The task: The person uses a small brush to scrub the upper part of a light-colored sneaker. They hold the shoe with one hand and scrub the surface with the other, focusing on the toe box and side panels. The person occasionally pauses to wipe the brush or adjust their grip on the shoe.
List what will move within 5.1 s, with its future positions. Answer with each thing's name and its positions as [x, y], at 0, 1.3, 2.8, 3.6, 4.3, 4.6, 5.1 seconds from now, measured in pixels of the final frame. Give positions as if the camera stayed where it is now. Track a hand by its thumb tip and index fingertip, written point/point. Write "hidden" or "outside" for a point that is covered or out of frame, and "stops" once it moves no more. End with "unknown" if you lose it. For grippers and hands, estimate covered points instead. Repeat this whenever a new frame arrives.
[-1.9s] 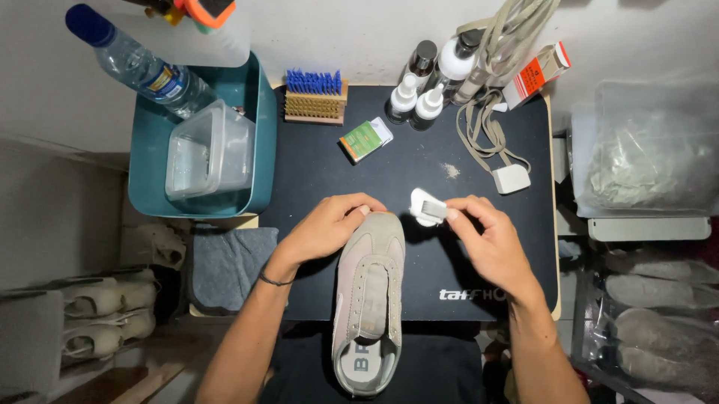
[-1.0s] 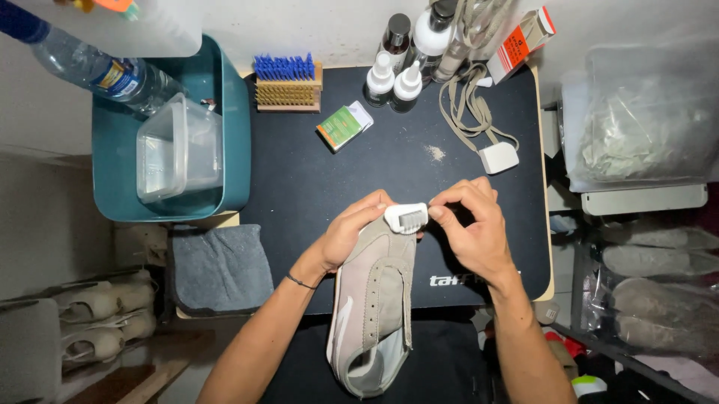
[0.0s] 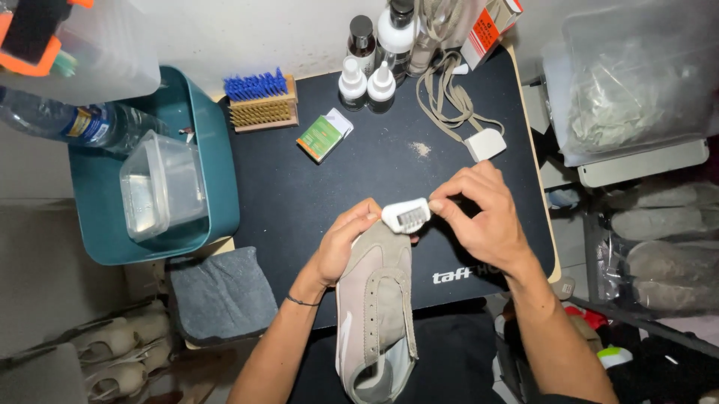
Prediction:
beige sneaker: [376, 310] [378, 306] [377, 329] [382, 327] stops
small white-headed brush with gray handle: [422, 213] [404, 249] [405, 272] [424, 194] [417, 262] [422, 263] [435, 207]
left hand: [377, 218]/[386, 230] [381, 212]/[394, 228] [380, 230]/[392, 241] [395, 235]/[412, 248] [390, 231]/[407, 239] [389, 235]/[407, 243] [392, 232]/[411, 245]
right hand: [430, 202]/[435, 204] [406, 231]/[417, 233] [407, 254]/[415, 252] [439, 184]/[443, 186] [420, 244]/[431, 244] [427, 247]/[436, 243] [445, 197]/[453, 201]

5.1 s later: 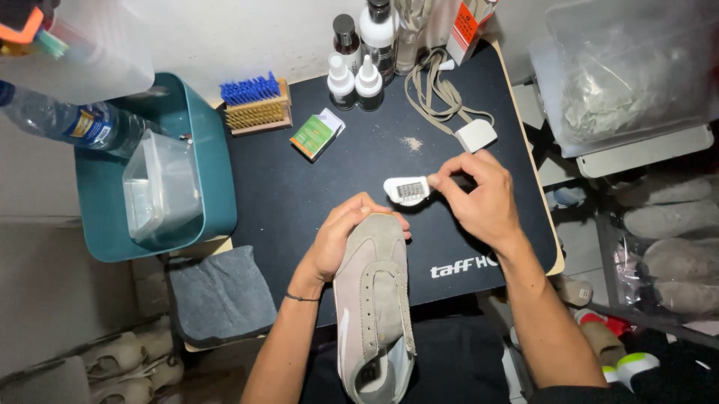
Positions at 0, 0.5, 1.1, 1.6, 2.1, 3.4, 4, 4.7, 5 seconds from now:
beige sneaker: [374, 307] [375, 299] [374, 293] [367, 291] [368, 297] stops
small white-headed brush with gray handle: [422, 187] [400, 244] [397, 229] [403, 166] [378, 209] [394, 226] [383, 226] [398, 180] [378, 176]
left hand: [378, 209]/[398, 223] [365, 199]/[379, 212] [364, 191]/[385, 200] [365, 188]/[387, 198] [355, 198]/[372, 204] [360, 196]/[375, 207] [360, 200]/[374, 212] [363, 198]/[381, 207] [359, 197]/[378, 200]
right hand: [431, 176]/[440, 180] [399, 224]/[407, 221] [397, 210]/[403, 204] [410, 151]/[421, 155] [380, 196]/[393, 194] [391, 206]/[403, 204] [382, 206]/[395, 204] [408, 198]/[413, 173] [361, 237]/[391, 161]

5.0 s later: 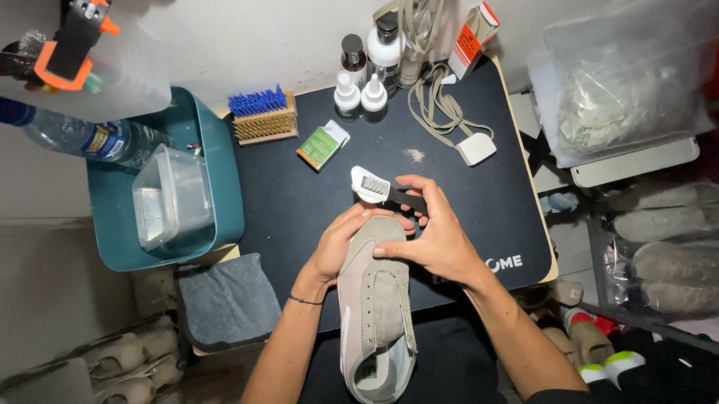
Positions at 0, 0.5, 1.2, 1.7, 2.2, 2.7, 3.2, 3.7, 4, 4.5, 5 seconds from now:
beige sneaker: [375, 310] [374, 309] [376, 309] [375, 309] [357, 310] [360, 312] [373, 314] [368, 312] [376, 310] stops
small white-headed brush with gray handle: [388, 193] [397, 183] [408, 231] [454, 170] [409, 180] [379, 182] [404, 187] [396, 237] [389, 259] [400, 233] [408, 203]
left hand: [368, 211]/[386, 214] [370, 211]/[387, 219] [364, 215]/[381, 222] [364, 219]/[391, 216] [323, 239]/[352, 208] [336, 229]/[354, 207] [355, 227]/[379, 210] [347, 225]/[385, 207] [353, 229]/[395, 211] [367, 224]/[395, 209] [366, 224]/[393, 215]
right hand: [371, 252]/[399, 178] [397, 199]/[406, 174] [412, 224]/[418, 217] [451, 181]/[454, 169] [406, 189]/[392, 201] [383, 192]/[377, 210] [413, 201]/[400, 179] [403, 234]/[400, 226] [390, 247]/[393, 249] [398, 205]/[421, 220] [418, 172]/[434, 189]

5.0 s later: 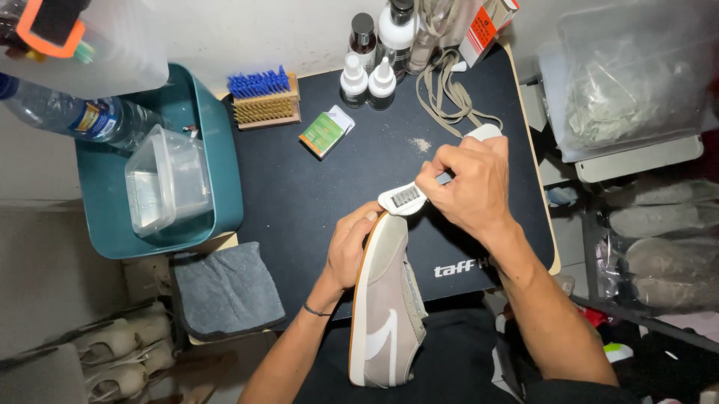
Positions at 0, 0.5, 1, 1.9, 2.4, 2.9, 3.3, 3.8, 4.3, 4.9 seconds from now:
small white-headed brush with gray handle: [418, 194] [395, 253] [393, 256] [425, 200] [416, 208] [383, 269] [388, 267] [413, 220] [422, 199] [389, 239]
right hand: [429, 162]/[446, 181] [398, 211]/[413, 231] [397, 212]/[410, 234] [435, 174]/[442, 195] [430, 178]/[443, 199] [388, 230]/[406, 245] [388, 229]/[407, 246] [420, 188]/[424, 208] [425, 168]/[435, 185] [384, 202]/[404, 210]

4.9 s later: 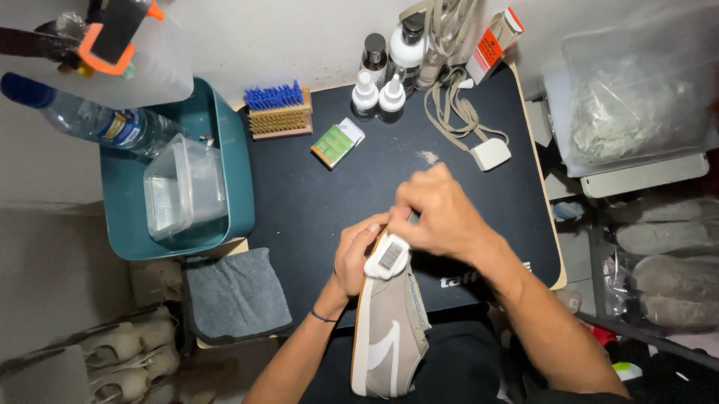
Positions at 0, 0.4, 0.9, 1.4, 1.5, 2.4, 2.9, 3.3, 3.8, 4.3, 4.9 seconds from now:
small white-headed brush with gray handle: [397, 247] [397, 246] [417, 203] [421, 216] [403, 256] [419, 232] [421, 207] [417, 213] [393, 243] [380, 268] [411, 188]
left hand: [375, 228]/[402, 220] [373, 226]/[401, 218] [377, 222]/[404, 218] [372, 221]/[402, 211] [371, 223]/[403, 214] [373, 227]/[405, 215] [373, 225]/[400, 217] [373, 224]/[403, 217] [367, 230]/[389, 237] [358, 231]/[382, 244] [369, 221]/[404, 220]
right hand: [393, 211]/[412, 219] [390, 215]/[411, 220] [422, 171]/[440, 183] [429, 180]/[440, 198] [407, 214]/[421, 229] [419, 199]/[433, 212] [432, 177]/[447, 193] [423, 177]/[442, 193] [375, 209]/[402, 213] [360, 228]/[388, 234] [415, 150]/[436, 165]

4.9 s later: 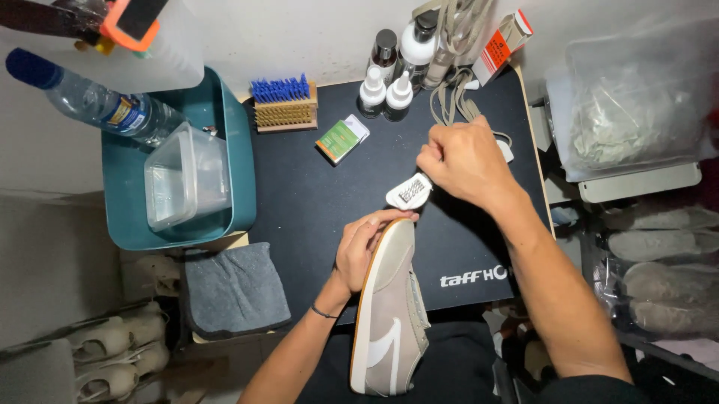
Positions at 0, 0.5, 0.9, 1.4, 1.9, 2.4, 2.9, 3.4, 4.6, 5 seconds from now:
small white-headed brush with gray handle: [419, 185] [435, 205] [432, 202] [432, 208] [405, 223] [395, 244] [421, 209] [437, 197] [422, 224] [416, 240]
right hand: [425, 147]/[446, 163] [448, 202]/[437, 194] [457, 213]/[455, 198] [451, 170]/[450, 165] [416, 187]/[416, 177] [398, 210]/[396, 202] [436, 178]/[433, 175] [461, 171]/[458, 170] [445, 187]/[443, 187] [437, 202]/[438, 200]

